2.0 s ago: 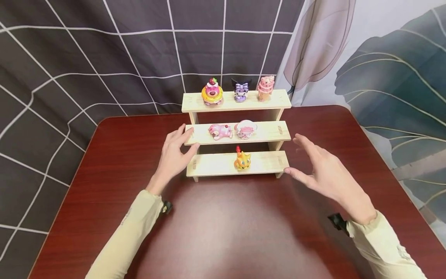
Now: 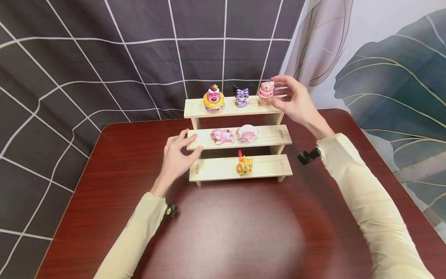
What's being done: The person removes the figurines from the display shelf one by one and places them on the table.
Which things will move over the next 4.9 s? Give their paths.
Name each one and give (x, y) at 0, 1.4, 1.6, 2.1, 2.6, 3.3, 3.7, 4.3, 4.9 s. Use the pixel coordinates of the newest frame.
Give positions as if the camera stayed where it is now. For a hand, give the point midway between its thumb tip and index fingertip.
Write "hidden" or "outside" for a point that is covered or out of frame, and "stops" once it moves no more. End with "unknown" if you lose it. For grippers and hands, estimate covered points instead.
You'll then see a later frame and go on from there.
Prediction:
pink ice-cream cone figurine: (266, 92) (267, 94) (267, 96) (265, 104) (257, 117) (240, 139) (229, 154) (215, 175) (203, 191)
right hand: (273, 90) (270, 92) (271, 93) (268, 102) (260, 116) (244, 138) (232, 155) (217, 176) (205, 194)

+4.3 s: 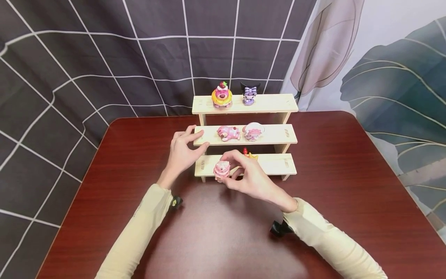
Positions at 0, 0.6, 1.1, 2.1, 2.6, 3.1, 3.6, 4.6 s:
pink ice-cream cone figurine: (222, 170) (210, 186) (204, 195) (197, 203) (196, 207) stops
right hand: (224, 172) (211, 189) (204, 198) (197, 207) (197, 210) (200, 209) (211, 208) (262, 124)

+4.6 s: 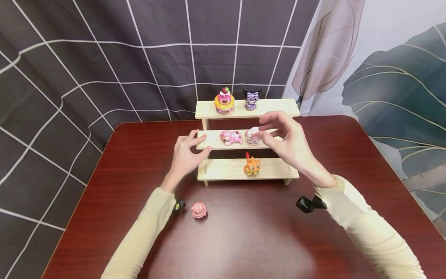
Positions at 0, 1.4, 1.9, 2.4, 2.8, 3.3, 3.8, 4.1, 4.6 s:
right hand: (264, 128) (268, 102) (264, 95) (259, 96) (256, 97) stops

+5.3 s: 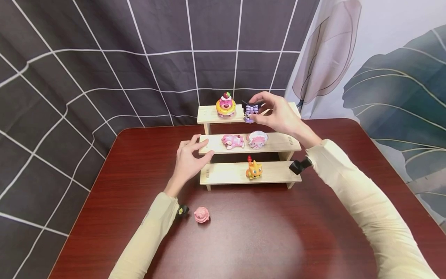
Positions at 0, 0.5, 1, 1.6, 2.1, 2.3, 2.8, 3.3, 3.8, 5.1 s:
black and purple Kuromi figurine: (252, 112) (250, 117) (248, 124) (243, 134) (240, 147) (239, 150) (236, 162) (233, 173) (229, 183) (224, 208)
right hand: (255, 110) (253, 116) (250, 124) (246, 135) (243, 147) (241, 150) (238, 162) (235, 173) (231, 185) (227, 210)

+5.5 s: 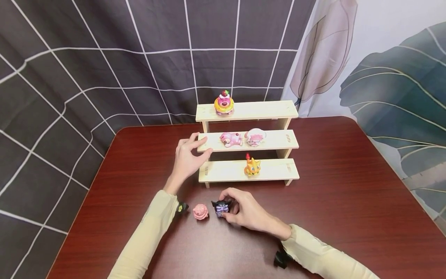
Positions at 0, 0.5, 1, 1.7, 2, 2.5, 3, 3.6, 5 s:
right hand: (224, 210) (223, 213) (222, 215) (221, 215) (222, 215) (224, 216) (230, 211) (239, 188) (249, 117)

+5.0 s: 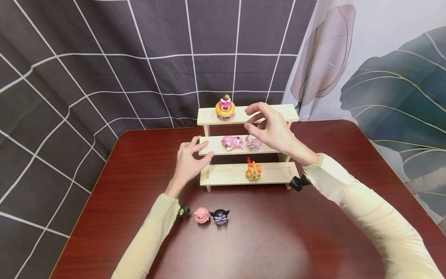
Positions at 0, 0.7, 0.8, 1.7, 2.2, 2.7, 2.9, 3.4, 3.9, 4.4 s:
right hand: (249, 120) (244, 107) (242, 105) (233, 103) (230, 104) (228, 104) (228, 104) (228, 105) (229, 105) (231, 107)

